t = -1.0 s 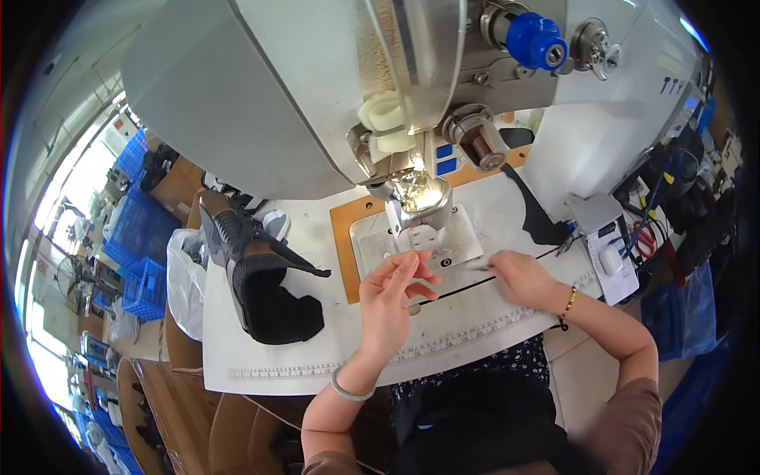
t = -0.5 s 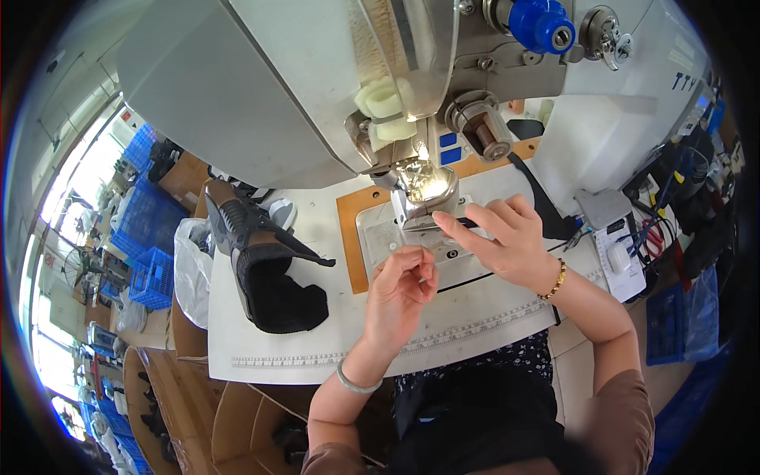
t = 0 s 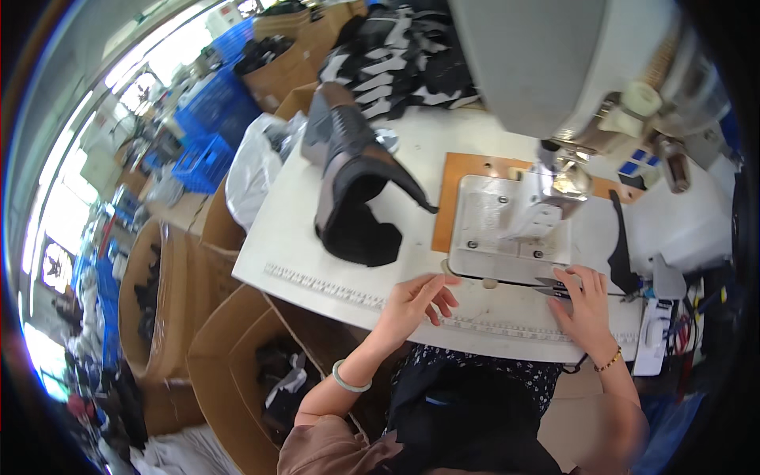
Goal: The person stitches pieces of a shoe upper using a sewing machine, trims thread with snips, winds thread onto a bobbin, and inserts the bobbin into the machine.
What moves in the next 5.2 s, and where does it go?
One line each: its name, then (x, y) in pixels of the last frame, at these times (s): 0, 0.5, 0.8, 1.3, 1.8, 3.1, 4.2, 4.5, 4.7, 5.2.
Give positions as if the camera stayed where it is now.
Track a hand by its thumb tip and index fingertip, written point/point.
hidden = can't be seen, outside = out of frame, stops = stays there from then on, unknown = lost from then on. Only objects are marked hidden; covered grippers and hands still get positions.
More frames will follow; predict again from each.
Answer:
brown and black boot upper: (354, 176) (343, 168) (353, 168) (336, 232) (311, 232) (337, 219) (373, 214) (406, 299) (438, 322) (446, 294)
left hand: (445, 278)/(461, 298) (325, 287)/(347, 287) (337, 257)/(320, 231) (289, 212)/(278, 186) (256, 199)/(259, 187) (301, 229)/(287, 187) (393, 247)/(386, 242) (412, 220)/(433, 149) (423, 249)/(445, 215) (497, 177)/(475, 185)
right hand: (559, 299)/(562, 272) (331, 232)/(352, 206) (344, 222)/(355, 200) (330, 204)/(330, 156) (282, 183)/(284, 151) (329, 182)/(314, 167) (409, 235)/(396, 226) (492, 269)/(476, 255) (521, 287)/(501, 272) (538, 237)/(531, 250)

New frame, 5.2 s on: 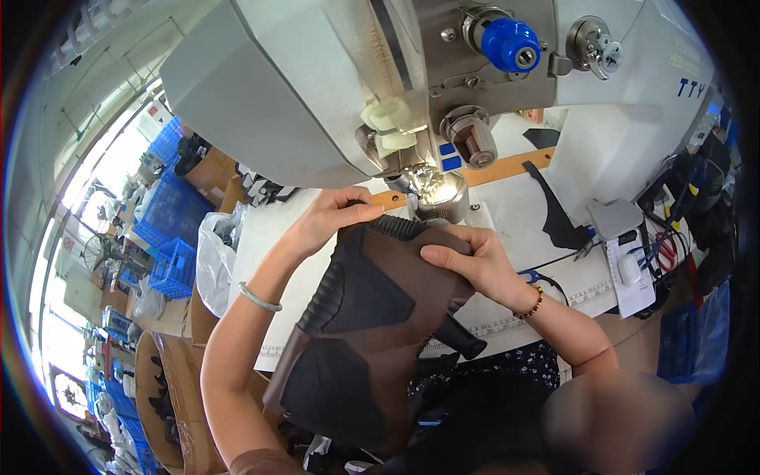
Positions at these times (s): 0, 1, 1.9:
brown and black boot upper: (368, 327) (356, 327) (369, 310)
left hand: (379, 213)/(365, 227) (370, 220)/(366, 231) (376, 187)/(390, 195)
right hand: (424, 252)/(431, 263) (415, 266)/(413, 273) (452, 225)/(464, 243)

